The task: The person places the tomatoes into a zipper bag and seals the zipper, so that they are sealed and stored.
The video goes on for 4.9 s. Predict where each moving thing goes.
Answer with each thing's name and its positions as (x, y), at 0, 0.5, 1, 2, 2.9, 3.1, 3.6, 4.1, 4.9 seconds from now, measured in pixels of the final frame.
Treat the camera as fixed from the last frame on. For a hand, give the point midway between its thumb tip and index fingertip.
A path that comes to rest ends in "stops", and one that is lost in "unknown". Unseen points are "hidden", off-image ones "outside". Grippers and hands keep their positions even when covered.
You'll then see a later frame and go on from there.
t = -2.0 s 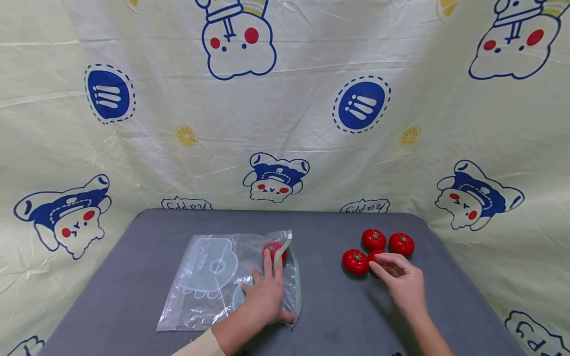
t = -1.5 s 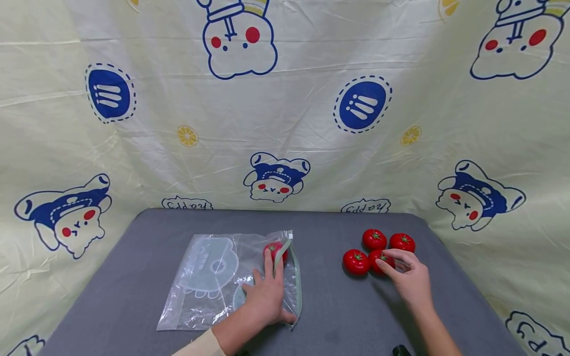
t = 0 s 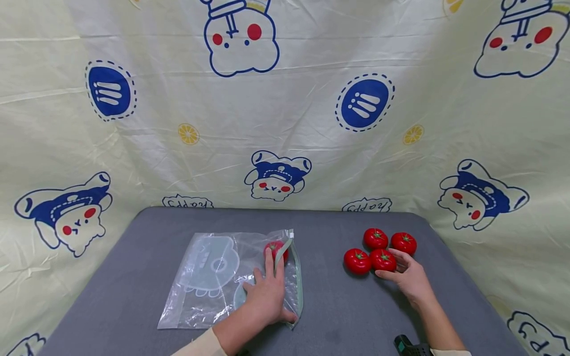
red tomato: (383, 261) (383, 262) (384, 264) (388, 266) (385, 273) (384, 274) (378, 277) (366, 281) (347, 280)
right hand: (389, 258) (390, 258) (390, 260) (392, 262) (391, 267) (390, 267) (384, 270) (373, 274) (356, 273)

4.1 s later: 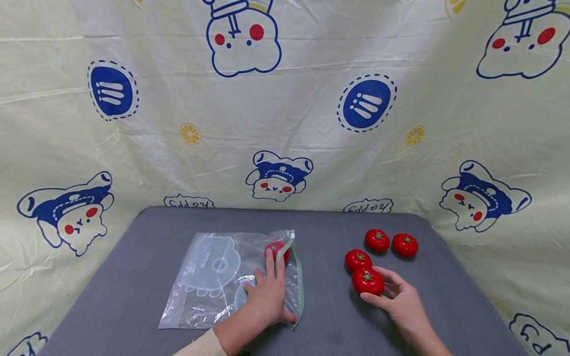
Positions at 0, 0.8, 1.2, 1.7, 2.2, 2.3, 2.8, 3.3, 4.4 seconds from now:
red tomato: (368, 282) (349, 280) (337, 277) (327, 273) (319, 269) (318, 269) (314, 266) (309, 264) (299, 263)
right hand: (374, 275) (357, 274) (347, 272) (338, 267) (331, 265) (330, 265) (326, 262) (322, 261) (313, 259)

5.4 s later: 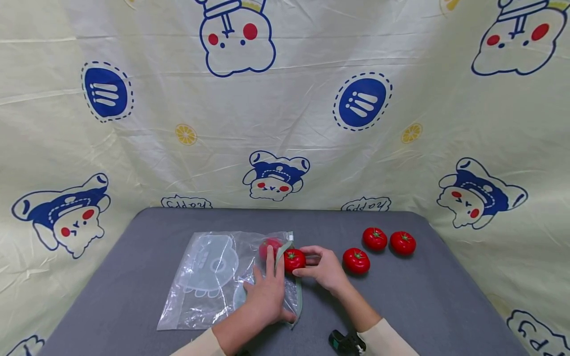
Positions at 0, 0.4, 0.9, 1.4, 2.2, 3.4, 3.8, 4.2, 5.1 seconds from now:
red tomato: (272, 250) (269, 249) (266, 247) (263, 247) (259, 246) stops
red tomato: (293, 261) (290, 259) (287, 258) (284, 258) (281, 255) (280, 257) (281, 258) stops
right hand: (306, 258) (303, 256) (302, 256) (301, 256) (300, 255) (301, 256) (303, 257) (307, 258) (332, 257)

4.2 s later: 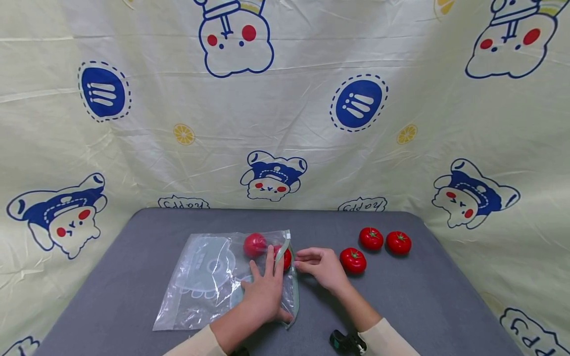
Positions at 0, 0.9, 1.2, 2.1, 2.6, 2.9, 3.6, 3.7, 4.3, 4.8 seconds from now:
red tomato: (353, 261) (353, 261) (353, 261) (353, 261) (353, 261) (352, 260) (350, 260) (350, 260) (345, 260) (335, 262)
right hand: (305, 258) (330, 257) (340, 257) (363, 251) (361, 252) (361, 253) (359, 256) (359, 256) (354, 256) (345, 258)

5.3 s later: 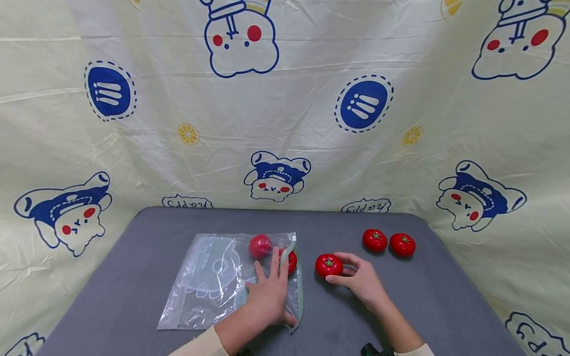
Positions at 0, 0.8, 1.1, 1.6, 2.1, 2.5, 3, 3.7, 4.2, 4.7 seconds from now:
red tomato: (260, 247) (260, 247) (260, 247) (260, 247) (259, 246) (256, 245) (252, 245) (249, 245) stops
red tomato: (285, 261) (285, 261) (285, 261) (285, 261) (274, 258) (272, 258) (268, 261) (262, 264) (257, 265) (255, 265)
red tomato: (329, 266) (314, 268) (311, 267) (308, 267) (303, 266) (300, 265) (295, 265) (288, 264) (284, 263) (280, 264)
right hand: (339, 262) (325, 264) (323, 265) (321, 265) (317, 263) (313, 263) (308, 262) (305, 263) stops

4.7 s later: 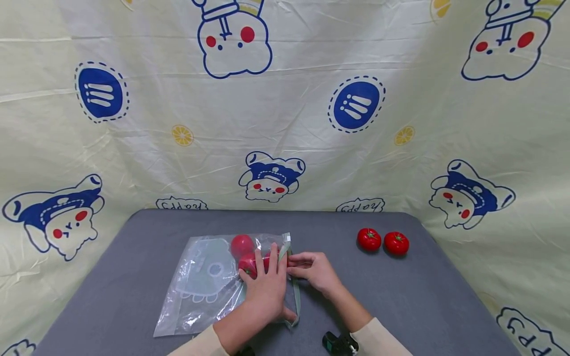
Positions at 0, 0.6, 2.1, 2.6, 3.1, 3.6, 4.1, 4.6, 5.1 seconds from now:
right hand: (297, 263) (300, 264) (365, 237) (392, 229) (398, 232) (402, 234) (404, 237) (405, 239) (405, 245)

